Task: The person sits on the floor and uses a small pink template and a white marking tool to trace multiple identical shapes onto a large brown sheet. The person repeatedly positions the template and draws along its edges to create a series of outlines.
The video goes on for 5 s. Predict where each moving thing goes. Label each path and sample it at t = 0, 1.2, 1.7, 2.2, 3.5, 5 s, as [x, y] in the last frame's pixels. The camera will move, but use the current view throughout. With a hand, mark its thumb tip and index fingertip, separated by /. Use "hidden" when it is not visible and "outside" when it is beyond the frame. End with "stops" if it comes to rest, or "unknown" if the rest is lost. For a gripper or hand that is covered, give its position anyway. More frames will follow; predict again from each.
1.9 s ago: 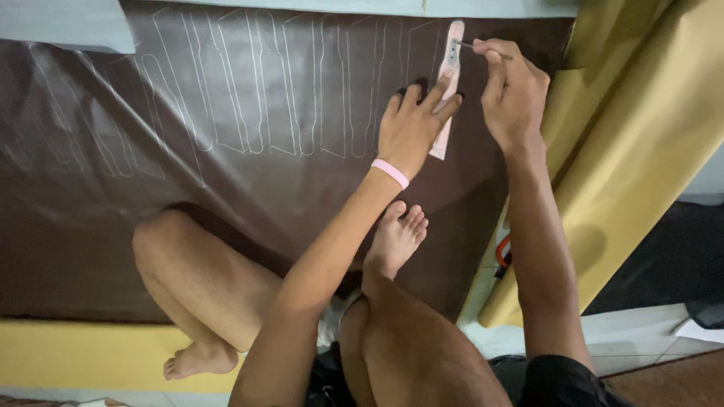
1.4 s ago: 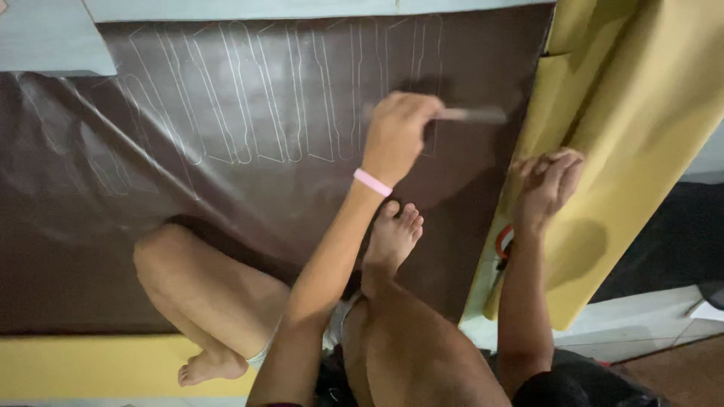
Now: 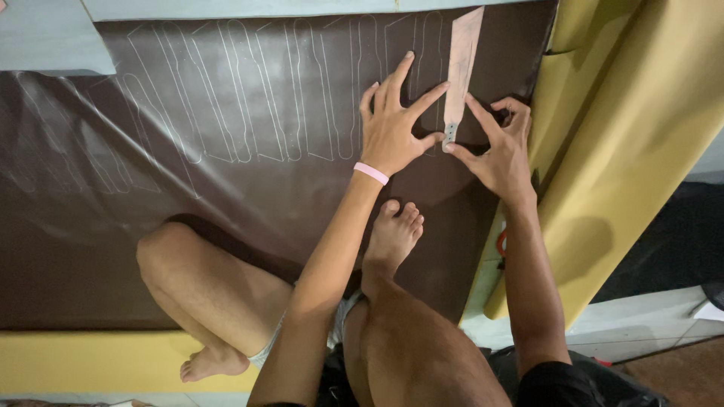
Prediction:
thin marking pen: hidden hidden hidden hidden [454, 164] [466, 130]
left hand: [445, 142]/[448, 86] [451, 145]/[448, 86] [462, 139]/[483, 101] [452, 139]/[474, 108] [434, 122]/[446, 68] [438, 132]/[471, 74]
right hand: [444, 152]/[468, 101] [455, 146]/[484, 98] [463, 156]/[452, 142] [465, 123]/[462, 119] [475, 177]/[461, 171] [485, 140]/[473, 133]

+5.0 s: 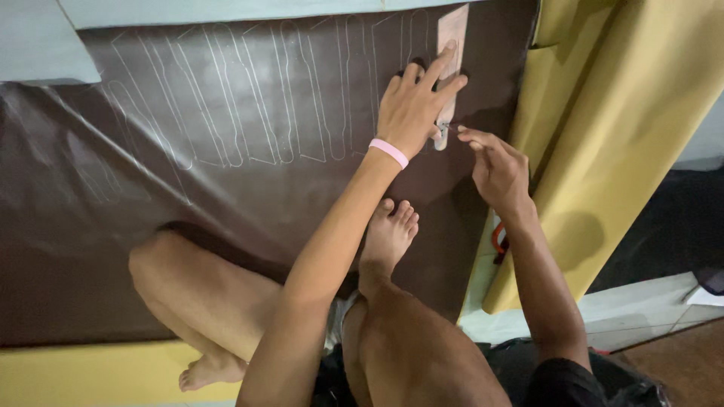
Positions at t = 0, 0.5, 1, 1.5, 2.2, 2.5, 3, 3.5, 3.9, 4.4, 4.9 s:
pink strap template: [449, 75] [417, 84] [476, 83] [471, 77] [470, 79] [470, 79] [469, 75] [468, 73] [469, 71] [482, 78] [482, 84]
thin marking pen: [459, 131] [525, 139] hidden hidden hidden hidden hidden hidden [491, 13] [528, 23] [517, 35]
left hand: [431, 134]/[462, 77] [414, 107]/[410, 88] [448, 124]/[456, 92] [454, 140]/[459, 86] [454, 143]/[462, 89] [457, 143]/[460, 90] [458, 132]/[470, 103] [457, 134]/[474, 108] [471, 110]/[476, 83] [475, 102]/[476, 90] [464, 104]/[474, 76]
right hand: [478, 141]/[467, 134] [548, 142]/[534, 141] [469, 156]/[489, 117] [463, 151]/[483, 107] [462, 151]/[481, 111] [461, 152]/[480, 112] [519, 115]/[514, 99] [474, 138]/[463, 132] [528, 22]/[504, 26] [556, 33]/[536, 35] [546, 40]/[532, 44]

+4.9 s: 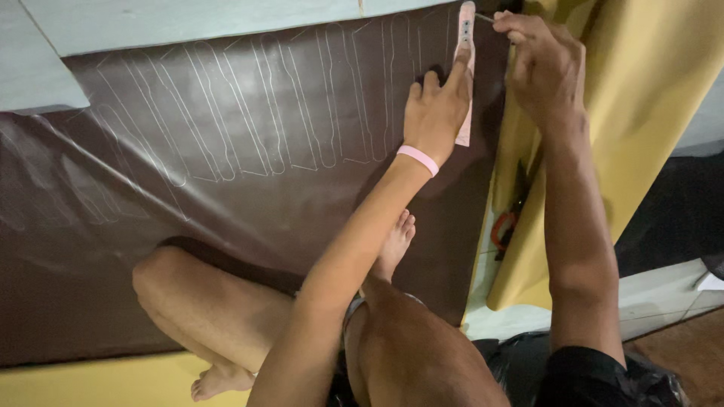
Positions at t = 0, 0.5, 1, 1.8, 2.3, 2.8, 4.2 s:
pink strap template: [466, 75] [465, 76] [462, 75] [463, 70] [455, 71] [453, 77] [436, 88]
thin marking pen: [493, 21] [491, 17] [479, 164] [486, 46] [479, 41] [482, 39] hidden
left hand: [450, 96]/[458, 67] [441, 117]/[451, 76] [443, 128]/[455, 71] [443, 119]/[458, 71] [441, 120]/[466, 81] [438, 115]/[466, 86] [432, 98]/[447, 88]
right hand: [524, 24]/[509, 30] [520, 32]/[500, 33] [494, 180]/[478, 163] [510, 58]/[498, 55] [498, 43]/[488, 45] [500, 36]/[486, 34] [549, 74]/[556, 48]

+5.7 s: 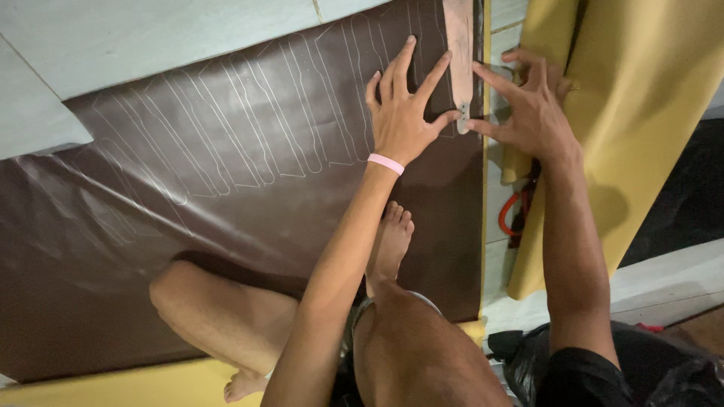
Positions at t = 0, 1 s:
pink strap template: [459, 59] [198, 202]
left hand: [460, 120]/[450, 58] [213, 234]/[202, 231]
right hand: [469, 136]/[477, 72] [338, 237]/[334, 218]

